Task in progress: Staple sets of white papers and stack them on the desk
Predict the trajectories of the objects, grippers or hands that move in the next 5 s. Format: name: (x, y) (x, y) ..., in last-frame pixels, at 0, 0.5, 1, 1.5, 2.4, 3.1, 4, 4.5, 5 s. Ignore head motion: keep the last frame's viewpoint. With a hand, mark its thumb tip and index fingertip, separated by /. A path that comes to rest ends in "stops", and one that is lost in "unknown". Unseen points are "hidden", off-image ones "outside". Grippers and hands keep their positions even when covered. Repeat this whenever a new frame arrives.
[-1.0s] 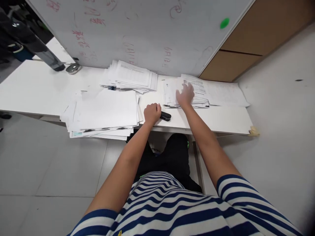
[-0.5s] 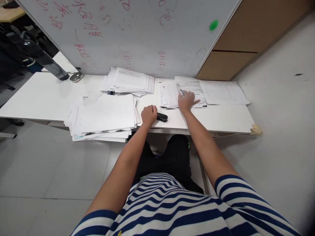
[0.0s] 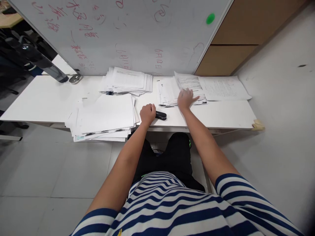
set of white papers: (188, 85) (187, 86) (186, 85) (185, 86) (187, 97) (191, 116) (193, 112) (189, 112) (187, 108)
left hand: (153, 105)/(153, 111) (153, 105)/(153, 111) (153, 105)/(153, 111) (153, 105)/(153, 111) (158, 103)/(155, 99) (179, 105)/(173, 100) (182, 108)/(178, 99) (185, 108)/(180, 108) (180, 112)/(177, 112)
right hand: (183, 91)/(181, 90) (181, 91)/(182, 90) (174, 90)/(179, 90) (175, 94)/(175, 92) (204, 88)/(201, 88) (227, 109)/(221, 98) (212, 120)/(204, 108) (194, 111)/(193, 107) (192, 116)/(191, 115)

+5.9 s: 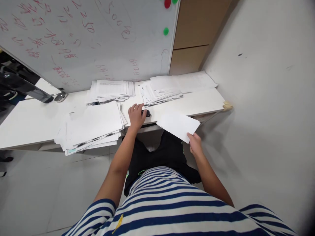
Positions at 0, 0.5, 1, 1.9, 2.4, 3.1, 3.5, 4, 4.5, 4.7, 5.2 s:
set of white papers: (178, 125) (167, 125) (161, 124) (161, 127) (159, 127) (171, 123) (172, 124) (134, 101) (112, 89) stops
left hand: (147, 111)/(145, 106) (146, 115)/(144, 112) (145, 113)/(144, 112) (151, 106)/(148, 102) (151, 104)/(144, 96) (139, 108)/(140, 113) (139, 108)/(140, 113) (140, 111)/(141, 112) (139, 109)/(140, 113) stops
right hand: (187, 133)/(187, 131) (179, 132)/(178, 129) (173, 127)/(172, 127) (171, 133)/(172, 132) (170, 133)/(169, 134) (184, 130)/(184, 132) (186, 132)/(185, 133) (147, 102)/(151, 106) (132, 97)/(134, 92) (150, 95)/(152, 91) (157, 91)/(162, 84)

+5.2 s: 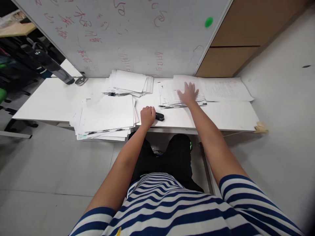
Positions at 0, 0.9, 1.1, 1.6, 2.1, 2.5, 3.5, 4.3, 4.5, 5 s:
set of white papers: (188, 87) (187, 83) (183, 80) (182, 110) (178, 114) (184, 100) (186, 106) (182, 108) (182, 115) (195, 134)
left hand: (152, 108)/(153, 113) (153, 107)/(153, 113) (153, 107)/(154, 113) (160, 114)/(163, 109) (166, 110)/(164, 110) (180, 110)/(177, 104) (178, 115)/(177, 113) (179, 120)/(175, 118) (182, 127)/(178, 123) (165, 117)/(163, 109)
right hand: (178, 91)/(184, 84) (186, 84)/(182, 86) (190, 88)/(185, 88) (204, 104)/(198, 107) (190, 122)/(189, 116) (199, 117)/(194, 109) (188, 117)/(186, 117) (195, 123)/(194, 120) (189, 130)/(188, 127) (202, 144)/(202, 141)

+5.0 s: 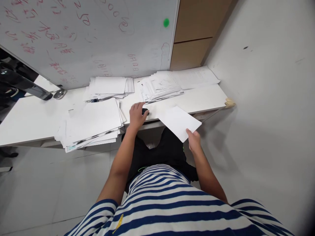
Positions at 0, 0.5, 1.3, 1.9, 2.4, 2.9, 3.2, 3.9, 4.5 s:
set of white papers: (180, 122) (170, 123) (166, 124) (162, 122) (159, 121) (160, 119) (161, 116) (161, 118) (172, 109)
left hand: (148, 111)/(146, 104) (144, 113)/(142, 108) (144, 114)/(142, 108) (144, 114)/(142, 108) (145, 115)/(143, 108) (147, 98)/(146, 100) (150, 100)/(144, 95) (151, 100)/(144, 95) (137, 104)/(138, 112)
right hand: (186, 129)/(186, 126) (180, 129)/(180, 127) (176, 127)/(176, 126) (172, 125)/(172, 123) (170, 122)/(170, 121) (171, 119)/(171, 118) (174, 115)/(173, 114) (173, 116)/(173, 115) (186, 109)/(189, 112)

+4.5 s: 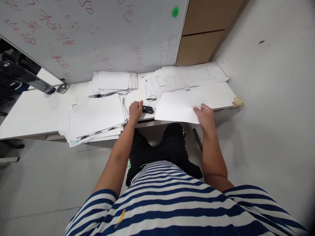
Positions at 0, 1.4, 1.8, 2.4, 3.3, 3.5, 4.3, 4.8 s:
black stapler: (145, 109) (137, 106) stops
set of white papers: (177, 107) (118, 77) (115, 79) (113, 82) stops
right hand: (192, 108)/(194, 110) (135, 74)/(138, 79) unknown

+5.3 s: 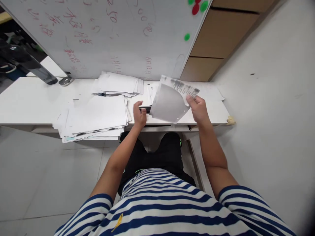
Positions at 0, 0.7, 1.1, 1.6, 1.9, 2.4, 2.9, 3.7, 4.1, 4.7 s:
set of white papers: (172, 100) (172, 102) (166, 108) (160, 105) (157, 107) (154, 104) (176, 122) (175, 125) (172, 126) (171, 127)
left hand: (145, 106)/(144, 101) (158, 106)/(158, 107) (155, 113)/(154, 113) (153, 109)/(151, 110) (152, 113)/(150, 112) (154, 114)/(151, 113) (157, 113)/(155, 110) (148, 113)/(146, 108) stops
right hand: (187, 94)/(183, 97) (175, 111)/(175, 108) (167, 113)/(166, 111) (163, 111)/(167, 104) (164, 112)/(165, 107) (167, 117)/(172, 112) (182, 133)/(180, 131) (183, 133)/(182, 132) (182, 131)/(179, 130) (181, 133)/(178, 133)

